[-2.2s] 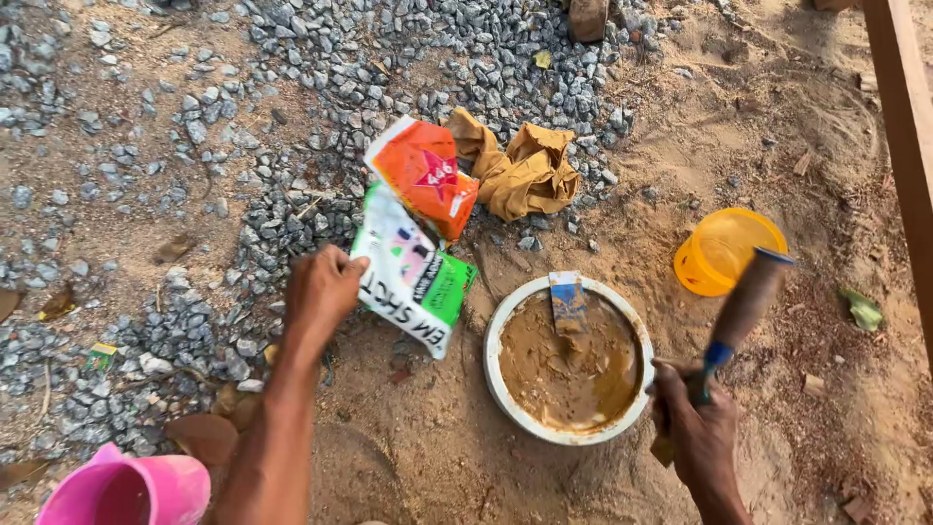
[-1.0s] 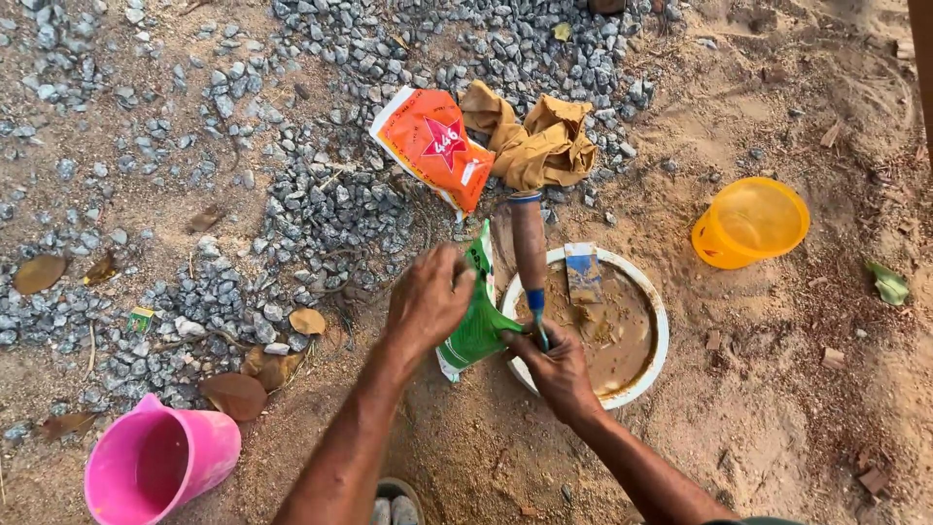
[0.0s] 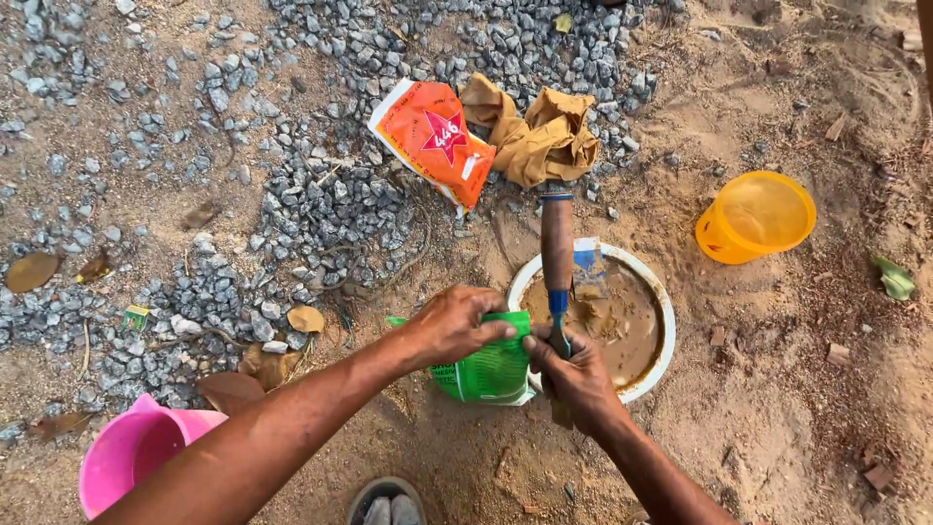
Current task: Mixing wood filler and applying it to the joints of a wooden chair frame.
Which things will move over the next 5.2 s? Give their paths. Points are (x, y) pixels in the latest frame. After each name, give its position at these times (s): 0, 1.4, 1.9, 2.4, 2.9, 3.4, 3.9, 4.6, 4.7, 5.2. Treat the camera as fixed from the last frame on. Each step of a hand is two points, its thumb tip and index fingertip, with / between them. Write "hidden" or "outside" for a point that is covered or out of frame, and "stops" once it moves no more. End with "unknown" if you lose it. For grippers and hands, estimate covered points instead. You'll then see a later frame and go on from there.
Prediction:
green and white powder packet: (481, 362) (406, 411) (475, 378) (468, 384) (472, 384) (475, 366) (482, 349) stops
wooden-handled chisel: (558, 299) (697, 351) (713, 336) (638, 324) (608, 296) (608, 250) (598, 234) (576, 214) (573, 218) (569, 220)
left hand: (511, 337)/(501, 327) (458, 390)/(438, 379) (528, 330)/(519, 316) (515, 335)/(505, 329) (514, 321)/(507, 321) (512, 296)/(505, 297) (524, 282)/(517, 276) stops
right hand: (531, 344)/(524, 341) (667, 360)/(648, 360) (642, 322)/(626, 325) (562, 329)/(563, 318) (544, 307)/(546, 301) (548, 264)/(549, 266) (545, 253)/(547, 254) (530, 249)/(533, 253) (528, 247)/(533, 254) (528, 251)/(530, 262)

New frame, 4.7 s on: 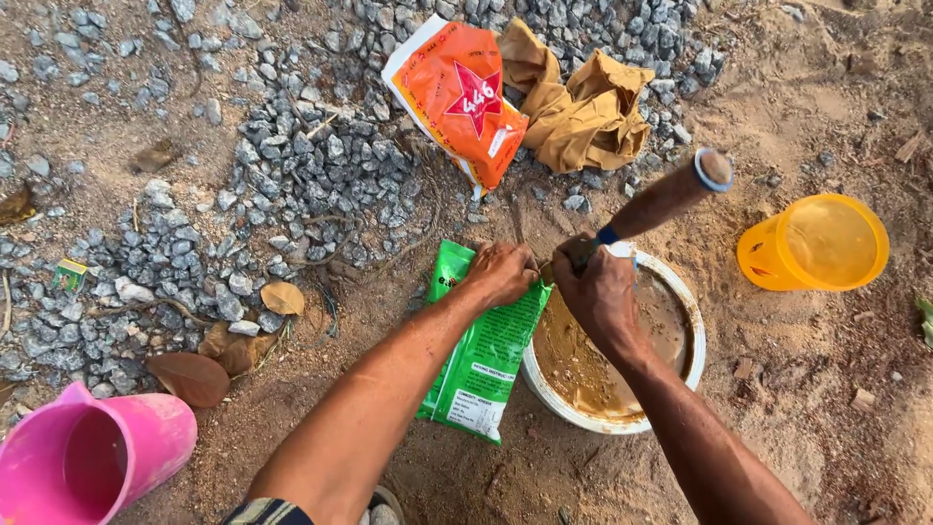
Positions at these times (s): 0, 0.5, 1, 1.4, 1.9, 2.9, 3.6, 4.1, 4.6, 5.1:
wooden-handled chisel: (618, 227) (611, 227) (623, 249) (612, 238) (605, 258) (602, 270) (638, 289) (636, 274) (609, 252) (619, 271)
right hand: (557, 254)/(560, 261) (554, 256)/(554, 268) (560, 269)/(554, 280) (555, 263)/(550, 274) (549, 280)/(552, 288) (545, 286)/(549, 292) (565, 292)/(559, 299) (561, 276)/(558, 281) (551, 267)/(554, 274) (555, 292)/(555, 297)

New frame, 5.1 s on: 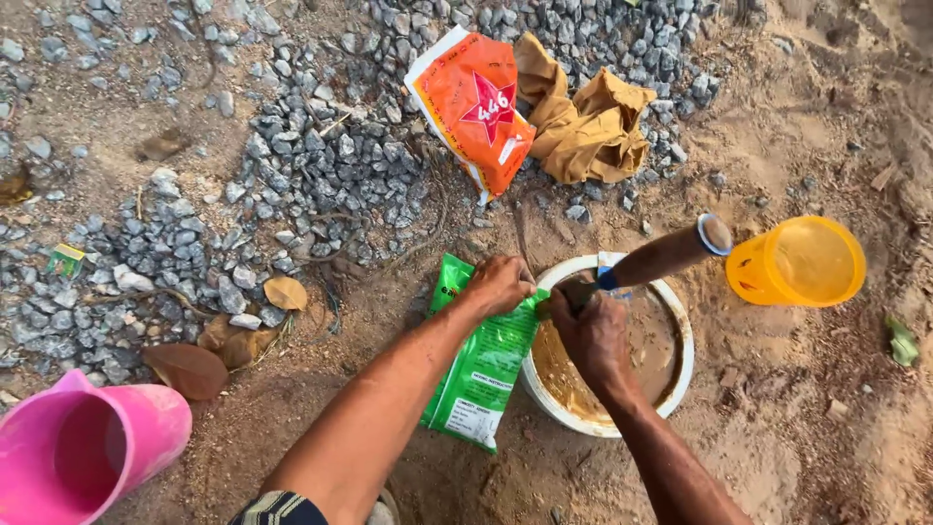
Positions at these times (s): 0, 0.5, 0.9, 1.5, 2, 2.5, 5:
green and white powder packet: (483, 354) (479, 353) (476, 349) (477, 349) (471, 358) (461, 367) (433, 238)
wooden-handled chisel: (618, 273) (609, 249) (595, 253) (605, 295) (641, 295) (527, 259) hidden
left hand: (534, 287)/(528, 281) (530, 279)/(524, 277) (528, 276)/(523, 277) (525, 276)/(520, 271) (525, 287)/(519, 279) (524, 311)/(512, 303) (443, 190)/(419, 186)
right hand: (555, 291)/(555, 296) (552, 267)/(551, 271) (541, 276)/(541, 285) (547, 299)/(548, 305) (580, 326)/(571, 322) (535, 314)/(533, 306) unknown

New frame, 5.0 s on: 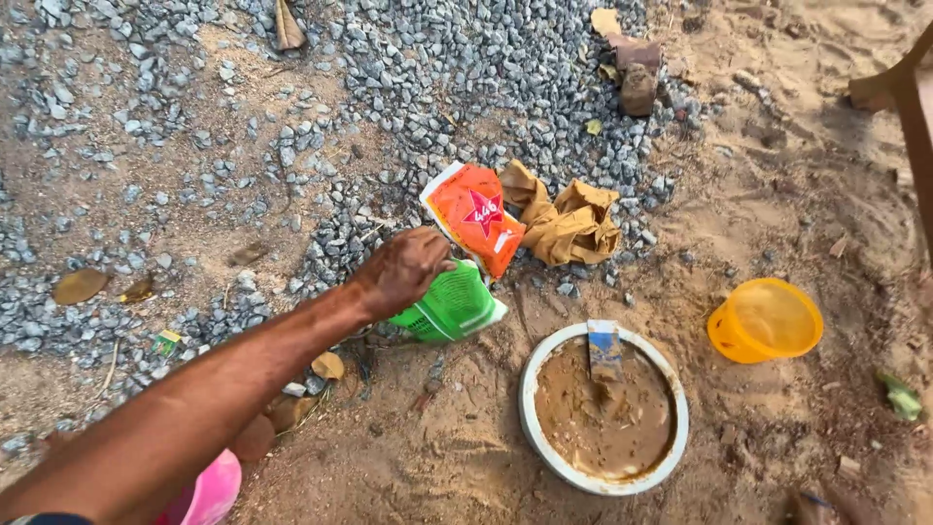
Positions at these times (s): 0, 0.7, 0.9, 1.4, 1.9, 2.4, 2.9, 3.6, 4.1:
green and white powder packet: (446, 303) (460, 285) (461, 283) (467, 286) (473, 284) (478, 285) (482, 284) (471, 292) (468, 290)
orange 446 powder packet: (474, 217) (474, 208) (480, 209) (593, 121) (812, 418) (819, 454) (807, 446) stops
yellow plastic cup: (765, 321) (765, 321) (765, 321) (765, 321) (765, 321) (765, 321) (765, 321) (708, 306) (579, 507)
left hand: (452, 267)/(434, 266) (474, 243)/(463, 236) (473, 249)/(465, 233) (477, 247)/(470, 239) (473, 247)/(465, 244) (470, 247)/(464, 244) (470, 248)/(463, 244) (461, 258)/(450, 255) (456, 256)/(449, 252)

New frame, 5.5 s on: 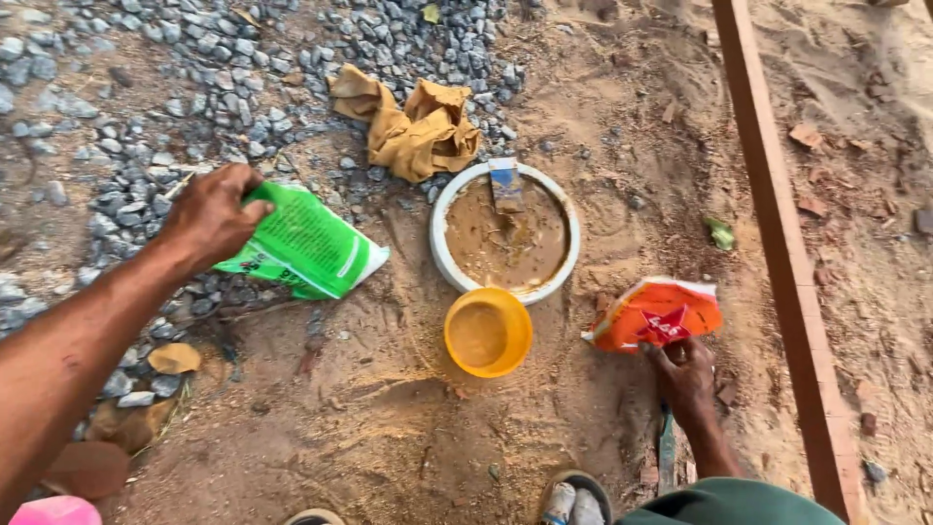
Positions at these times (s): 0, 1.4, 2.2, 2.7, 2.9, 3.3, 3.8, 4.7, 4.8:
orange 446 powder packet: (656, 316) (538, 377) (544, 357) (549, 333) (550, 330) (533, 309) (522, 309) (516, 329) (527, 330)
right hand: (644, 349)/(661, 346) (550, 401)/(518, 417) (635, 365)/(560, 372) (594, 356)/(586, 350) (603, 346)/(598, 345) (596, 312)/(590, 313) (591, 306)/(589, 298) (600, 338)/(598, 323) (604, 342)/(600, 329)

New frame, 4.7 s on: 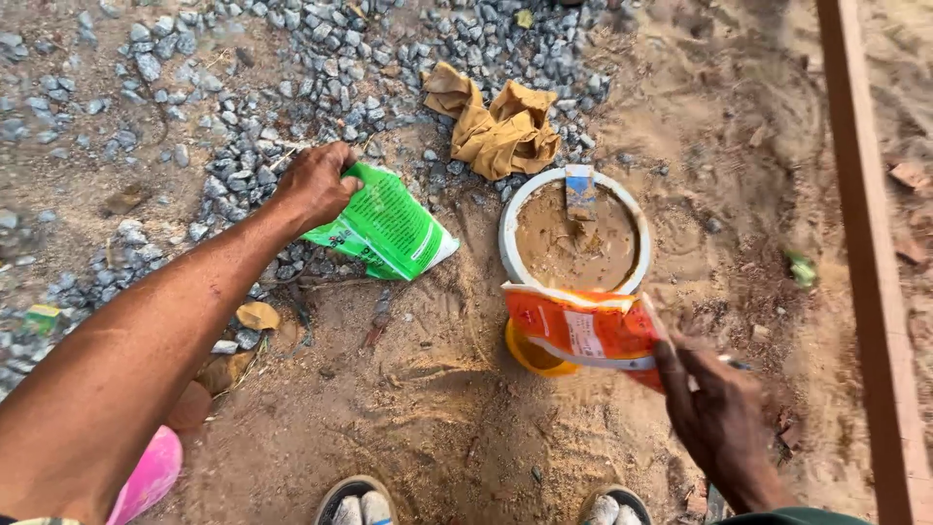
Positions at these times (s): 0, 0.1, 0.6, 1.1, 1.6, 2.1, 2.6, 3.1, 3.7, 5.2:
orange 446 powder packet: (586, 330) (596, 333) (590, 329) (607, 320) (581, 340) (605, 341) (593, 333) (591, 346) (634, 328) (593, 312)
right hand: (675, 351)/(670, 337) (678, 355)/(672, 343) (670, 349)/(674, 331) (689, 336)/(684, 319) (682, 372)/(686, 361) (700, 389)/(708, 397) (686, 387)/(696, 384) (689, 394)/(696, 389) (704, 389)/(712, 382) (671, 346)/(672, 329)

